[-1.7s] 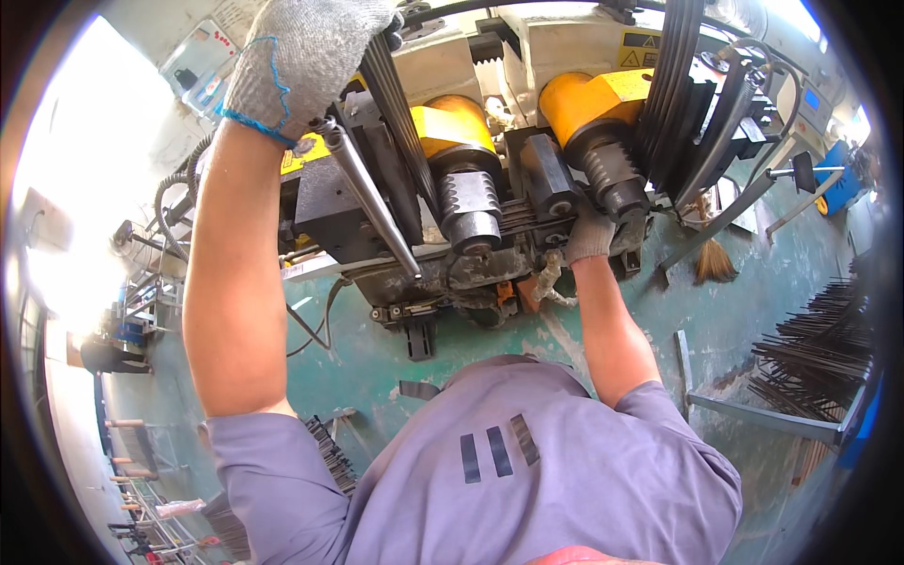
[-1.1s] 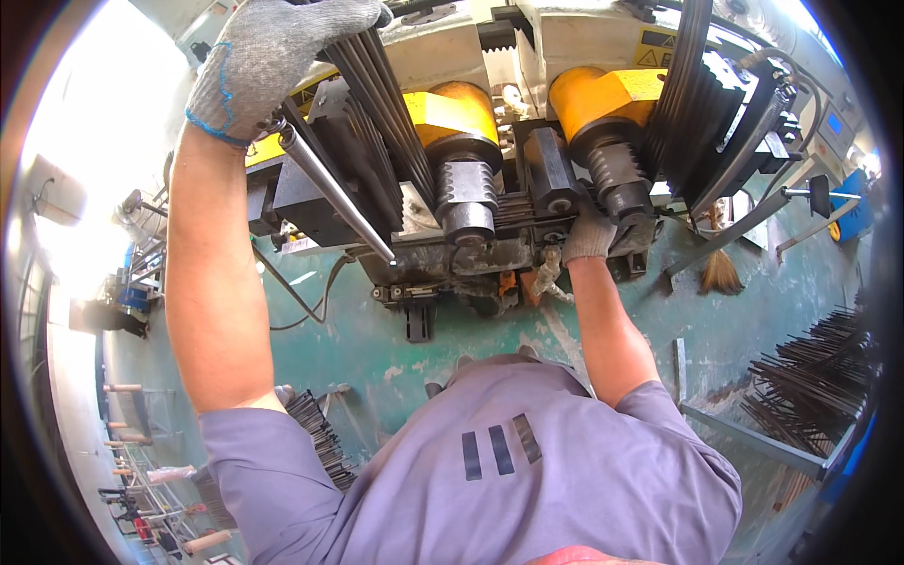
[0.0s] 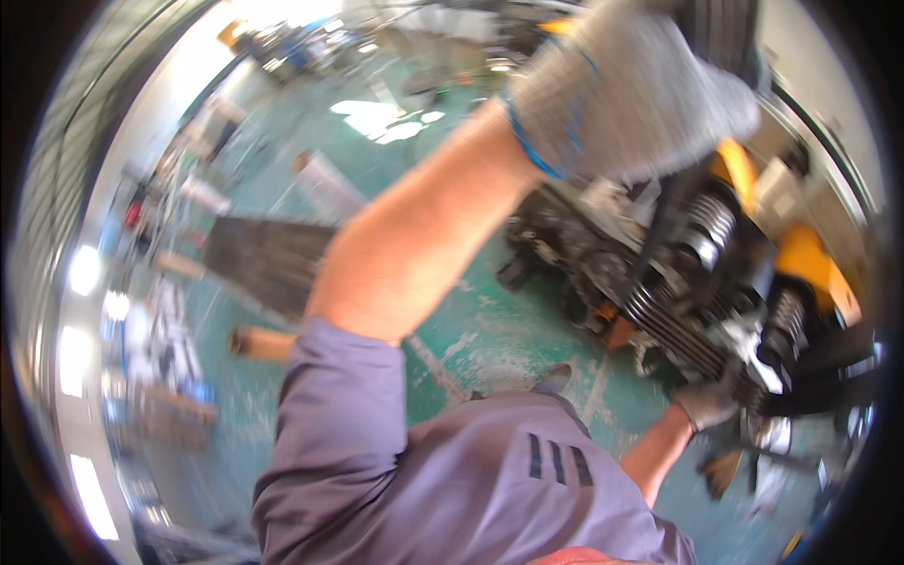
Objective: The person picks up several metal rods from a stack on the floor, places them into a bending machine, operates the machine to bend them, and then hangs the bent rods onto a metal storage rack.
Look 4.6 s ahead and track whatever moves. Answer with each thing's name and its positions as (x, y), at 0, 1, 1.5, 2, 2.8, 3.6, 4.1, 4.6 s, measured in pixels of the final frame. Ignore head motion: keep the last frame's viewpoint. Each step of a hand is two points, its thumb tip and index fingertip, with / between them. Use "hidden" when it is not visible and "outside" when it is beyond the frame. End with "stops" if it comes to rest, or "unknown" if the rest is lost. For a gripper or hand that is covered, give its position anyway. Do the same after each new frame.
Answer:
bundle of metal rods: (684, 340) (158, 367) (174, 521) outside hidden hidden hidden hidden
left hand: (702, 97)/(704, 81) (234, 508)/(229, 509) (213, 554)/(208, 540) (248, 539)/(245, 536) (273, 399)/(277, 396) (292, 354)/(297, 355) (306, 359)/(311, 358) (309, 375)/(314, 375)
right hand: (730, 362)/(740, 361) (136, 298)/(131, 275) unknown

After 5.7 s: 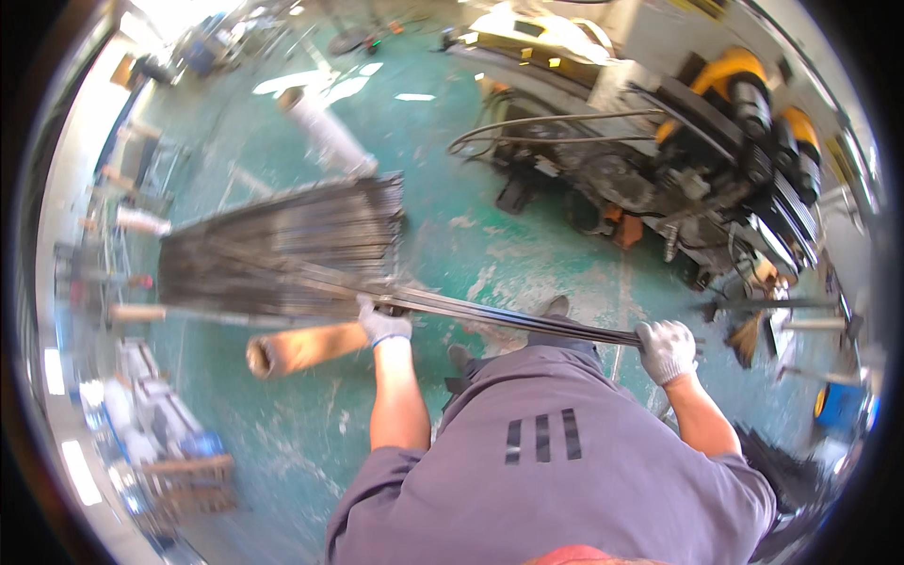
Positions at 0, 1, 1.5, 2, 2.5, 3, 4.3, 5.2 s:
bundle of metal rods: (410, 299) (665, 184) (695, 140) (696, 139) (692, 134) (717, 103) (601, 15) (669, 58)
left hand: (356, 296)/(377, 283) (572, 81)/(584, 92) (494, 17)/(504, 21) (567, 39)/(577, 45) (543, 31)/(556, 34) (532, 30)/(545, 33) (390, 11)/(402, 16) (372, 16)/(393, 18)
right hand: (646, 340)/(645, 337) (737, 233)/(735, 222) (758, 174)/(755, 178) (730, 172)/(729, 168) (729, 176)/(728, 169) (734, 218)/(722, 217) (656, 313)/(650, 312) (649, 261)/(643, 267)

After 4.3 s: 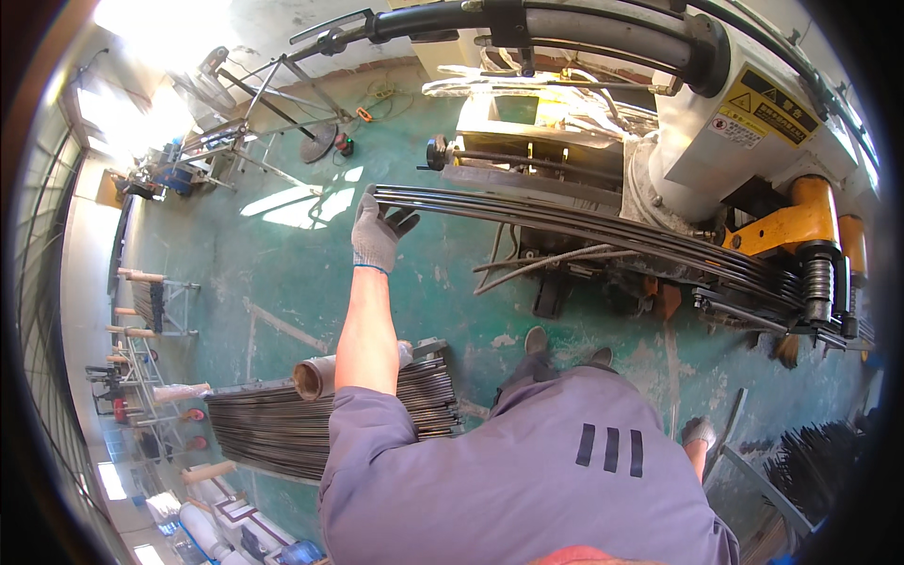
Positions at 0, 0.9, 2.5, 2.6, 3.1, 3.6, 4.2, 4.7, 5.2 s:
bundle of metal rods: (692, 254) (754, 272) (795, 283) (795, 283) (794, 276) (806, 285) (795, 277) stops
left hand: (362, 195)/(379, 187) (340, 200)/(367, 186) (604, 274)/(615, 275) (607, 259)/(624, 261) (704, 173)/(695, 162) unknown
right hand: (705, 413)/(699, 412) (697, 386)/(691, 390) (757, 360)/(752, 358) (782, 340)/(780, 334) (822, 304)/(816, 291) (831, 292)/(826, 279) (829, 281)/(826, 271) stops

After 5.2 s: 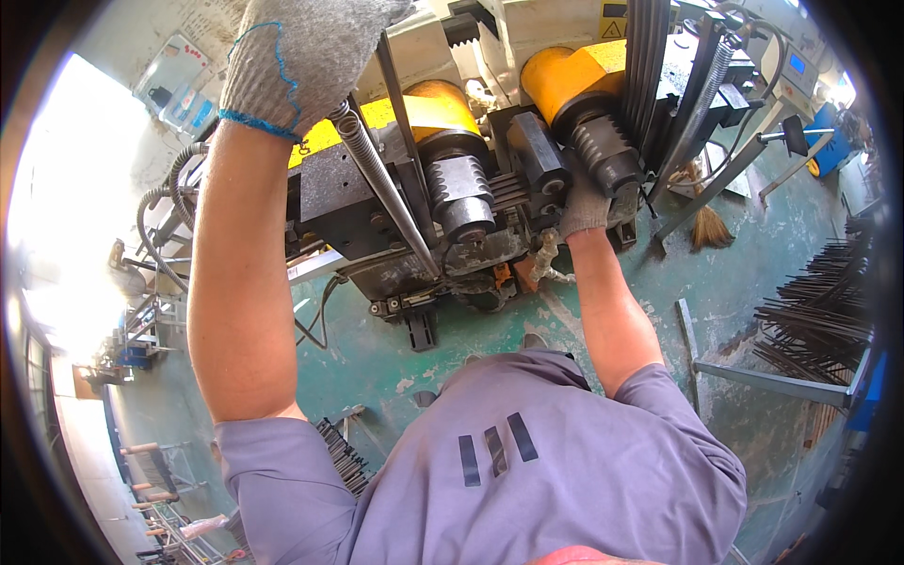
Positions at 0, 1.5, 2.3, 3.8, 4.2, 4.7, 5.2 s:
bundle of metal rods: (506, 191) (511, 197) (534, 237) hidden hidden hidden hidden
left hand: outside outside (332, 39)/(313, 10) unknown
right hand: (571, 153)/(576, 144) (562, 172)/(561, 163) (588, 200)/(592, 185) unknown

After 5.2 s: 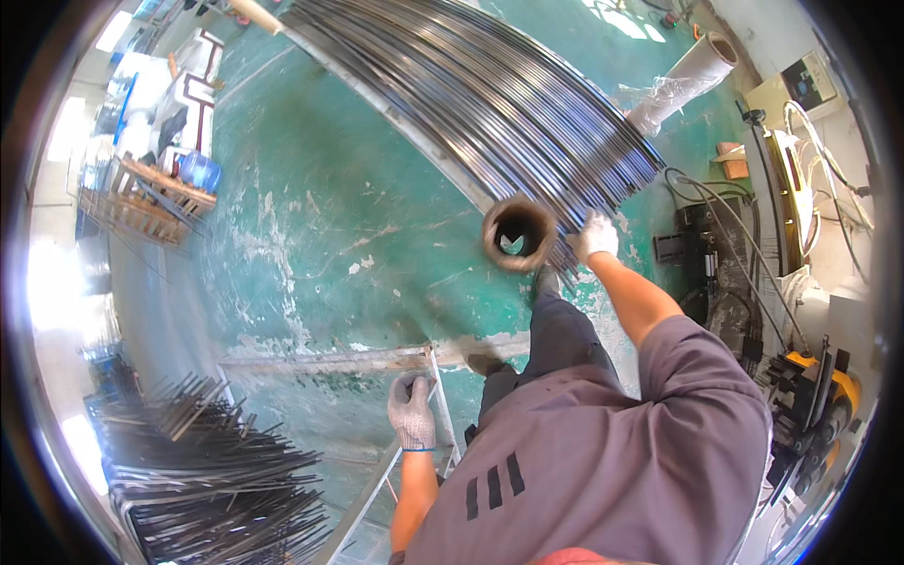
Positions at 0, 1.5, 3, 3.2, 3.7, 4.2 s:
bundle of metal rods: hidden (524, 117) (798, 391) (803, 395) (811, 391) (807, 384)
left hand: (420, 380)/(420, 376) (589, 288)/(583, 284) (840, 277)/(840, 263) (834, 250)/(830, 246) (834, 270)/(832, 277) (831, 235)/(832, 244)
right hand: (572, 239)/(592, 212) (602, 223)/(605, 234) (760, 466)/(758, 462) (775, 465)/(772, 460) (789, 428)/(791, 425) (789, 423)/(790, 418)

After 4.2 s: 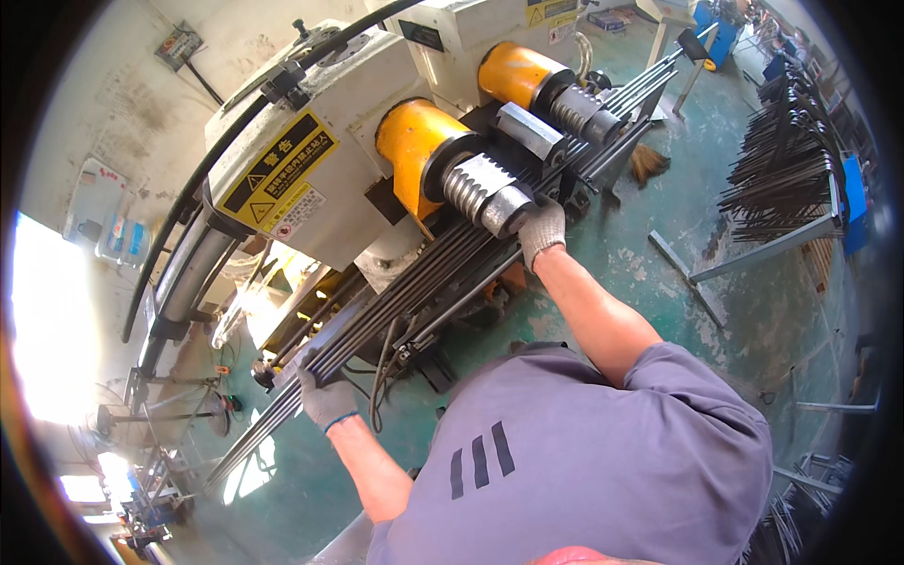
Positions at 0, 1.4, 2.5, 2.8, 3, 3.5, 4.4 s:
bundle of metal rods: (466, 240) (419, 290) (359, 339) (367, 337) (398, 315) (472, 247) (472, 247)
left hand: (297, 370)/(302, 353) (256, 448)/(257, 428) (229, 458)/(236, 440) (234, 452)/(237, 437) (239, 452)/(243, 444) (253, 473)/(261, 454) (383, 383)/(383, 377)
right hand: (525, 199)/(516, 195) (573, 265)/(572, 274) (539, 326)/(539, 332) (565, 340)/(564, 344) (568, 345)/(570, 354) (559, 311)/(562, 316) (593, 302)/(598, 307)

